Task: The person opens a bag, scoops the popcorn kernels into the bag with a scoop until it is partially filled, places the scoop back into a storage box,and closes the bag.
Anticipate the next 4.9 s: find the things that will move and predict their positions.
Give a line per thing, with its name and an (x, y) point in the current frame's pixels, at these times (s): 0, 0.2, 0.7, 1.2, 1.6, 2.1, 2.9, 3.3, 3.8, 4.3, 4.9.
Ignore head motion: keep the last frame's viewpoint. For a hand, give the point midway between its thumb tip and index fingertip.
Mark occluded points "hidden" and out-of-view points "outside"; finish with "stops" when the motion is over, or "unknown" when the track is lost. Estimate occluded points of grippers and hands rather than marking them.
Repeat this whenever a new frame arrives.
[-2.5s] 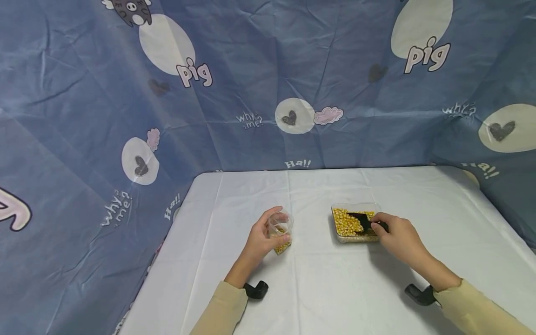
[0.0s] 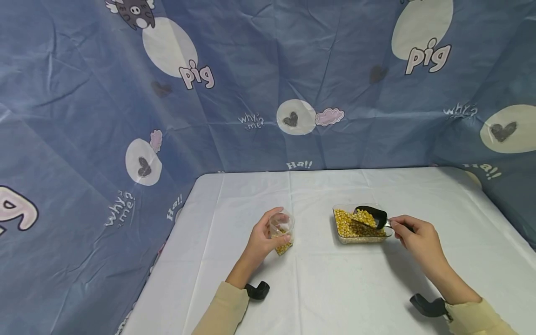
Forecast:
black plastic scoop: (374, 219) (374, 217) (370, 212) (360, 209) (348, 207) (336, 206) (319, 209) (313, 212) (306, 217) (301, 221) (298, 224)
right hand: (384, 221) (384, 220) (380, 216) (370, 212) (357, 211) (346, 209) (330, 210) (323, 212) (315, 216) (310, 219) (307, 222)

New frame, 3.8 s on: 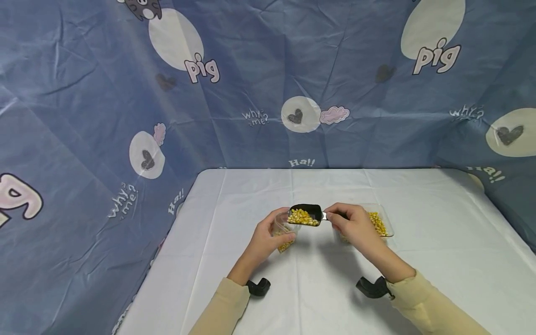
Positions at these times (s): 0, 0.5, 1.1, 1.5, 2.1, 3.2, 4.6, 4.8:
black plastic scoop: (309, 215) (305, 219) (301, 222) (301, 221) (301, 218) (299, 213) stops
right hand: (319, 214) (314, 217) (310, 220) (310, 219) (309, 214) (304, 208) (300, 209) (300, 209)

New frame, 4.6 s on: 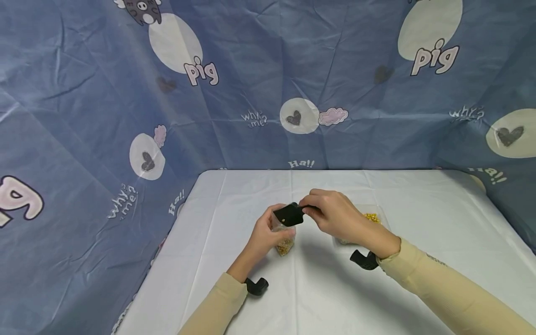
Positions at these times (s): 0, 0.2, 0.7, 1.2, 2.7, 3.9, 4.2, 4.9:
black plastic scoop: (292, 214) (292, 214) (297, 212) (295, 212) (351, 205) (378, 217) (378, 218) (373, 221)
right hand: (296, 210) (296, 210) (301, 208) (300, 211) (356, 204) (381, 213) (380, 214) (375, 217)

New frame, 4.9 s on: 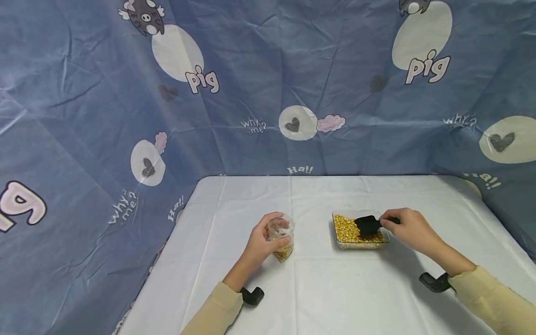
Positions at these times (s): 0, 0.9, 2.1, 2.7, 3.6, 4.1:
black plastic scoop: (371, 225) (364, 226) (367, 227) (367, 225) (368, 221) (363, 216)
right hand: (373, 221) (362, 222) (371, 223) (376, 224) (379, 221) (373, 217)

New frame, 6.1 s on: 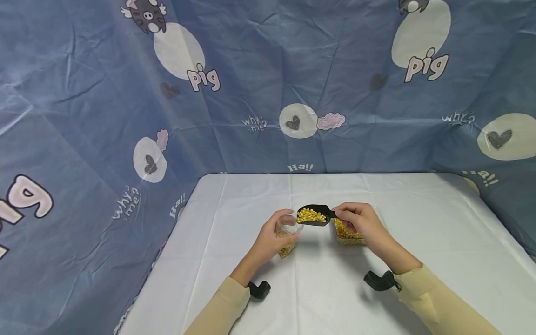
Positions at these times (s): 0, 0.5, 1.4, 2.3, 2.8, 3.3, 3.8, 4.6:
black plastic scoop: (318, 215) (312, 218) (304, 222) (299, 218) (296, 218) (293, 219) (295, 217) (313, 205)
right hand: (328, 212) (320, 214) (312, 216) (303, 211) (300, 211) (296, 214) (299, 212) (320, 203)

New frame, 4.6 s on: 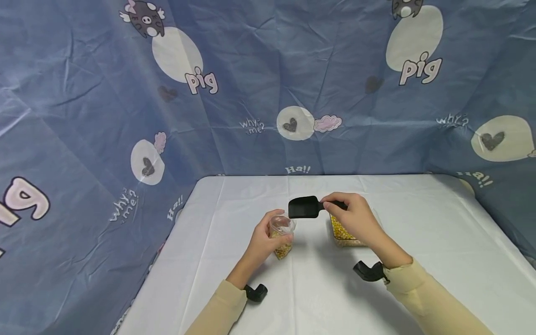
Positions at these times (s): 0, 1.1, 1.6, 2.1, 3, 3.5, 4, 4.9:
black plastic scoop: (310, 207) (344, 217) (362, 219) (367, 223) (353, 222) (357, 224) (360, 223) (360, 219)
right hand: (316, 204) (350, 214) (366, 215) (371, 218) (354, 220) (359, 221) (366, 223) (371, 220)

